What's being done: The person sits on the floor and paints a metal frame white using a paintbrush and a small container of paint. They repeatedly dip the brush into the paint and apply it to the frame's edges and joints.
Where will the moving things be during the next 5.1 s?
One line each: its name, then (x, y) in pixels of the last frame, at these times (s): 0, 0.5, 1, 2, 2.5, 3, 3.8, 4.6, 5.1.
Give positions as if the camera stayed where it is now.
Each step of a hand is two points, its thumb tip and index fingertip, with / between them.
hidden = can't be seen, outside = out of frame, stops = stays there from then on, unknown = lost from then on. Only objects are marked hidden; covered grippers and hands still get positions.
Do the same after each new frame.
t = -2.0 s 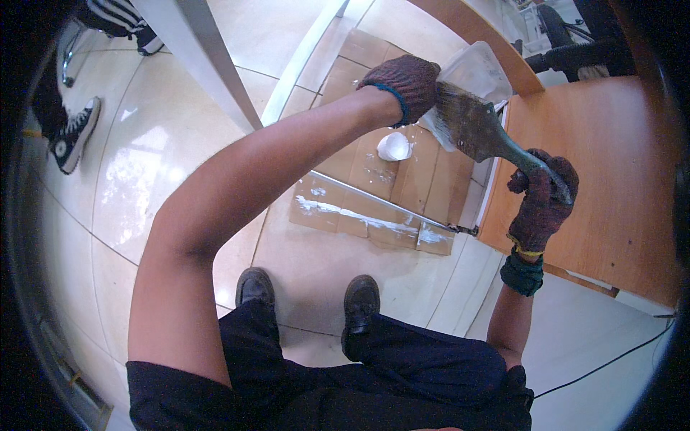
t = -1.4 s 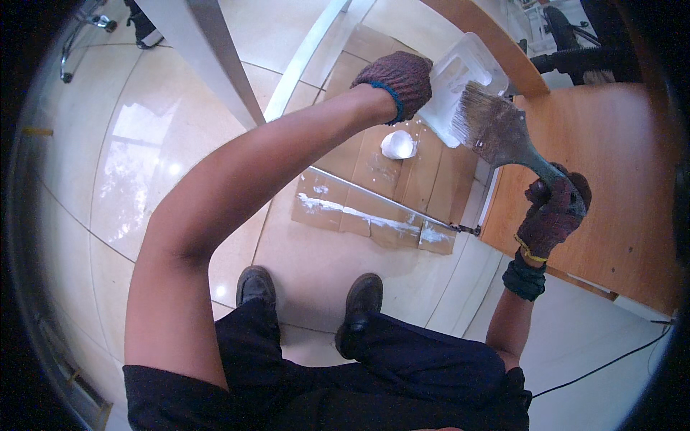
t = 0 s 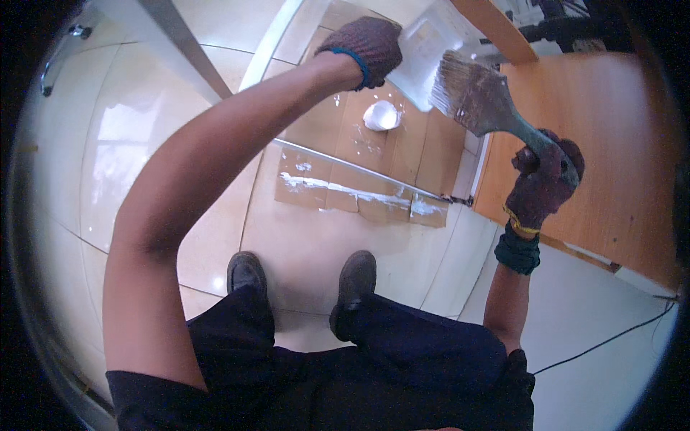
clear plastic paint container: (429, 54) (441, 90) (410, 121) (416, 108) (441, 106) (464, 114) (467, 127) (473, 127) (473, 128)
wide paintbrush with green handle: (505, 116) (509, 184) (451, 232) (452, 234) (453, 245) (459, 241) (407, 248) (424, 238) (425, 239)
left hand: (385, 57)/(386, 49) (388, 102)/(389, 80) (393, 114)/(388, 105) (403, 104)/(397, 83) (422, 109)/(419, 91) (445, 118)/(441, 95) (450, 134)/(444, 111) (454, 136)/(450, 111) (454, 139)/(449, 114)
right hand: (557, 145)/(549, 142) (545, 224)/(552, 217) (464, 272)/(473, 263) (442, 267)/(450, 262) (448, 279)/(457, 275) (457, 269)/(458, 257) (398, 287)/(396, 275) (410, 265)/(408, 255) (400, 258)/(411, 251)

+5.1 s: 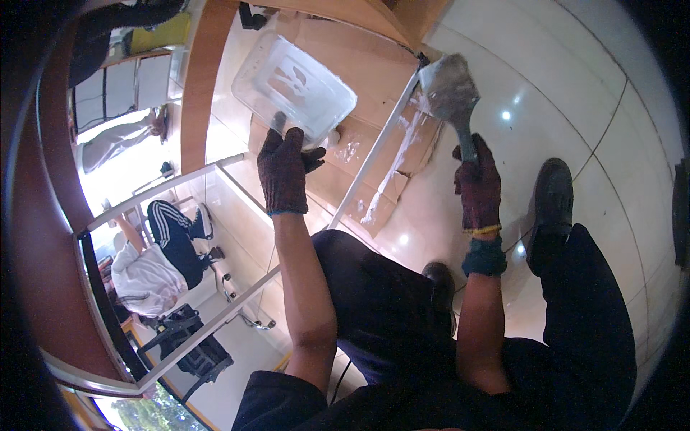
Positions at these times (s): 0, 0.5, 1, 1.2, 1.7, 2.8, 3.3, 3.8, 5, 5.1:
wide paintbrush with green handle: (460, 116) (455, 105) (446, 112) (450, 117) (451, 107) (450, 109) (471, 105) (449, 114) (417, 148) (426, 145)
right hand: (465, 165)/(470, 139) (457, 149)/(464, 124) (447, 151)/(455, 129) (443, 157)/(454, 141) (451, 146)/(456, 129) (450, 156)/(463, 131) (467, 148)/(480, 124) (442, 152)/(457, 129) (416, 189)/(431, 164) (422, 187)/(437, 163)

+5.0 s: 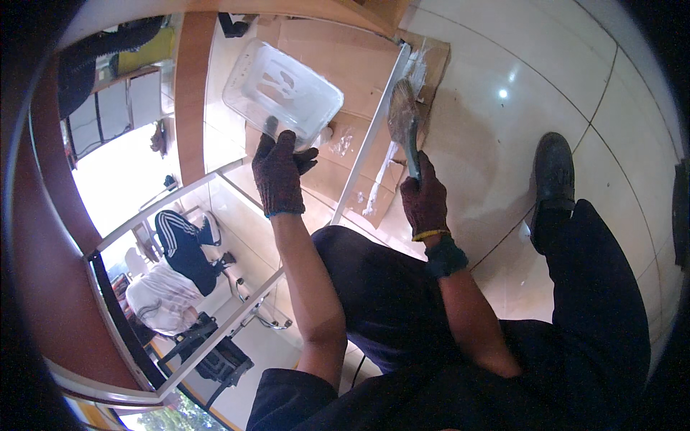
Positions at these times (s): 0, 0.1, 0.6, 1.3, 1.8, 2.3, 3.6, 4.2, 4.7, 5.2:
wide paintbrush with green handle: (409, 135) (416, 131) (436, 96) (432, 91) (436, 79) (438, 84) (436, 87) (439, 85) (436, 89) (440, 94)
right hand: (412, 176)/(424, 149) (417, 173)/(430, 148) (433, 140)/(446, 115) (436, 127)/(445, 104) (443, 123)/(450, 98) (450, 123)/(453, 100) (448, 119)/(446, 103) (448, 122)/(448, 103) (442, 122)/(445, 101) (443, 130)/(445, 109)

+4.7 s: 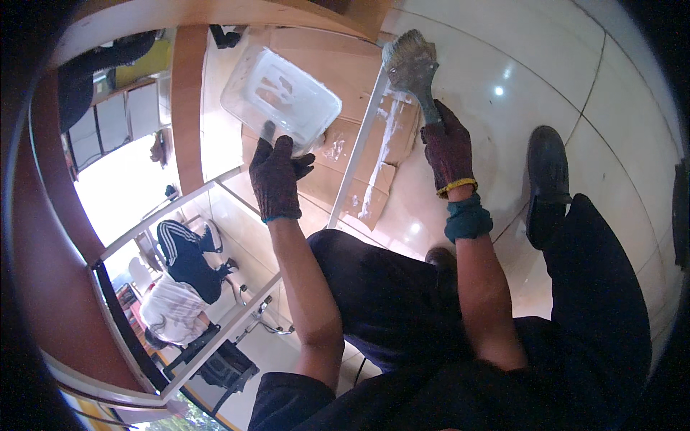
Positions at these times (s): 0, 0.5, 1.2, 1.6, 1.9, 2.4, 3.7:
clear plastic paint container: (280, 98) (278, 102) (277, 105) (279, 104) (275, 106) (266, 147) (300, 150)
wide paintbrush with green handle: (422, 89) (425, 94) (423, 89) (441, 87) (431, 69) (435, 45) (432, 36)
left hand: (286, 139)/(272, 128) (285, 141)/(270, 128) (284, 145)/(273, 131) (284, 145)/(272, 131) (282, 146)/(270, 134) (286, 180)/(272, 169) (312, 194)/(299, 178)
right hand: (429, 121)/(432, 100) (431, 130)/(432, 109) (428, 129)/(433, 110) (444, 121)/(447, 105) (441, 104)/(446, 84) (458, 75)/(454, 56) (455, 61)/(457, 60)

